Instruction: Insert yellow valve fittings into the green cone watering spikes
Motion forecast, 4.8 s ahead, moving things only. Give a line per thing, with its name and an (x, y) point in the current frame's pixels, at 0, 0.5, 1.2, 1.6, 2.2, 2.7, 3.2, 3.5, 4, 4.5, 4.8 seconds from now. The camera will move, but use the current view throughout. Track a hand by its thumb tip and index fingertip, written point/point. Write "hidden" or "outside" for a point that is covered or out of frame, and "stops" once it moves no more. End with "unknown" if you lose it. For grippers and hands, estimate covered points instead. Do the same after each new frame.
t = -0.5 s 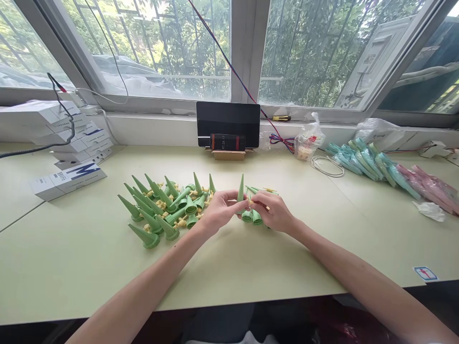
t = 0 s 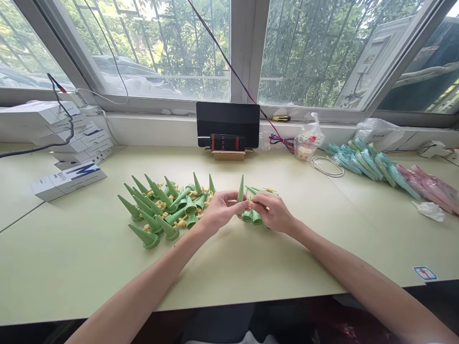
green cone watering spike: (241, 190) (241, 191) (241, 190) (241, 189) (230, 184) hidden hidden hidden hidden hidden hidden
yellow valve fitting: (250, 201) (249, 200) (249, 200) (249, 199) hidden hidden (226, 204) (226, 204) hidden hidden hidden
left hand: (253, 203)/(253, 203) (252, 204)/(253, 202) (252, 203)/(252, 202) (253, 201)/(253, 200) (235, 190)/(234, 188) (225, 198)/(224, 190) (221, 197)/(224, 202) (219, 198)/(222, 204) (240, 197)/(239, 202) (245, 206)/(240, 208) (245, 207)/(238, 211)
right hand: (252, 203)/(254, 212) (252, 203)/(254, 212) (252, 204)/(252, 211) (252, 202)/(253, 209) (258, 193)/(256, 198) (263, 188)/(262, 194) (266, 186)/(265, 191) (265, 186)/(265, 192) (266, 185)/(266, 190) (262, 189)/(270, 199) (262, 189)/(268, 198)

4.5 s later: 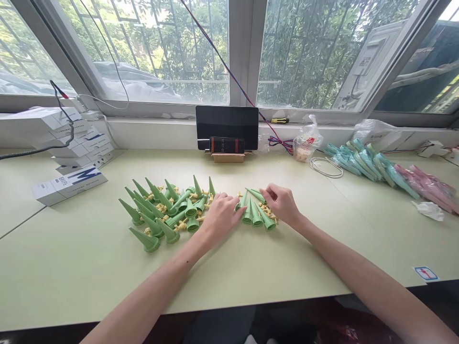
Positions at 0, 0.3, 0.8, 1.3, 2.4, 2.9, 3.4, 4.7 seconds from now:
green cone watering spike: (243, 201) (243, 201) (245, 195) (254, 197) (256, 194) (237, 181) stops
left hand: (245, 208)/(240, 210) (245, 208)/(239, 213) (245, 203)/(244, 202) (249, 210)/(250, 205) (255, 203)/(255, 198) (236, 187)/(240, 191) (233, 186)/(238, 194) (232, 187)/(234, 203)
right hand: (262, 191)/(270, 200) (262, 191)/(268, 200) (262, 190)/(263, 198) (256, 191)/(261, 201) (259, 192)/(254, 200) (255, 195)/(252, 195) (260, 190)/(257, 191) (256, 187)/(253, 188)

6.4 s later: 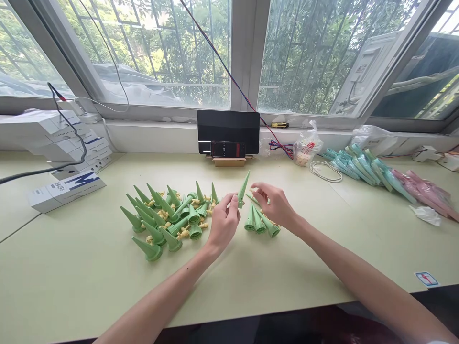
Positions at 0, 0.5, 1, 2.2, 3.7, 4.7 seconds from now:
green cone watering spike: (243, 190) (248, 193) (249, 193) (248, 194) (248, 195) (251, 201)
yellow valve fitting: (252, 190) (256, 203) (258, 204) (257, 203) (258, 205) (261, 205)
left hand: (240, 196)/(245, 202) (250, 202)/(253, 205) (253, 203)/(255, 204) (254, 204)/(253, 208) (253, 206)/(252, 206) (257, 211)/(256, 204)
right hand: (255, 193)/(250, 192) (260, 205)/(254, 209) (264, 203)/(256, 207) (262, 203)/(256, 204) (260, 205)/(260, 211) (264, 201)/(268, 212)

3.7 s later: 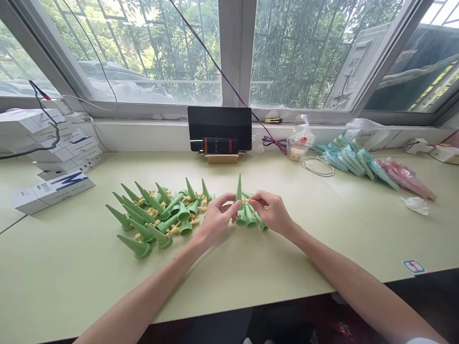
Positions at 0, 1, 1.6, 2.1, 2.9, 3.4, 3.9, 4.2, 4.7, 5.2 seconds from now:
green cone watering spike: (239, 191) (241, 197) (239, 192) (243, 193) (247, 199) (246, 198) (245, 192) (248, 195) (249, 194) (245, 195)
yellow valve fitting: (247, 201) (249, 200) (246, 199) (249, 200) (250, 203) (250, 203) (251, 200) (254, 196) (256, 196) (250, 199)
left hand: (243, 202)/(242, 202) (247, 206)/(247, 199) (245, 202)/(244, 204) (245, 204)/(248, 201) (246, 207)/(251, 202) (247, 208)/(250, 202) (247, 205)/(249, 200) (243, 203)/(248, 196) (245, 206)/(250, 194) (242, 204)/(247, 199)
right hand: (250, 201)/(251, 207) (254, 196)/(258, 208) (262, 187)/(259, 196) (253, 199)/(256, 207) (250, 199)/(258, 213) (250, 201)/(258, 213) (255, 198)/(255, 205) (258, 195)/(255, 200) (261, 192)/(258, 197) (252, 199)/(253, 206)

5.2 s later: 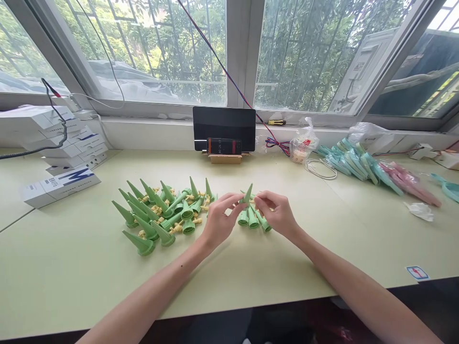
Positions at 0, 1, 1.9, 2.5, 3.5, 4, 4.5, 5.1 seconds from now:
right hand: (255, 199)/(255, 207) (252, 200)/(252, 212) (250, 206)/(259, 220) (252, 206)/(263, 217) (253, 203)/(255, 216) (250, 205)/(259, 220) (252, 206)/(267, 218) (253, 204)/(256, 215)

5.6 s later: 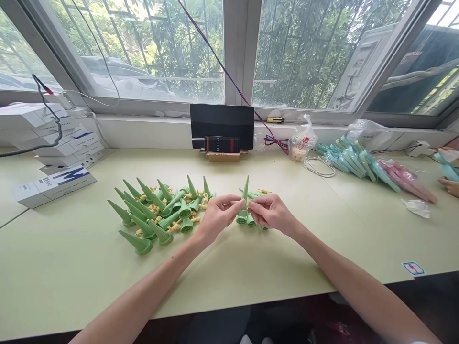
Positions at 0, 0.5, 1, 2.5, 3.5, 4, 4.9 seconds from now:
green cone watering spike: (245, 191) (244, 191) (248, 192) (246, 192) (229, 205) hidden hidden
yellow valve fitting: (248, 202) (248, 202) (249, 203) (248, 203) (235, 214) hidden hidden
left hand: (247, 202)/(246, 206) (245, 201)/(244, 207) (247, 205)/(248, 204) (246, 203)/(246, 206) (232, 203)/(232, 200) (238, 199)/(239, 203) (235, 207)/(253, 205)
right hand: (248, 204)/(255, 218) (249, 207)/(262, 219) (249, 202)/(254, 215) (247, 205)/(260, 219) (267, 181)/(266, 193) (271, 180)/(270, 181) (266, 189)/(265, 186)

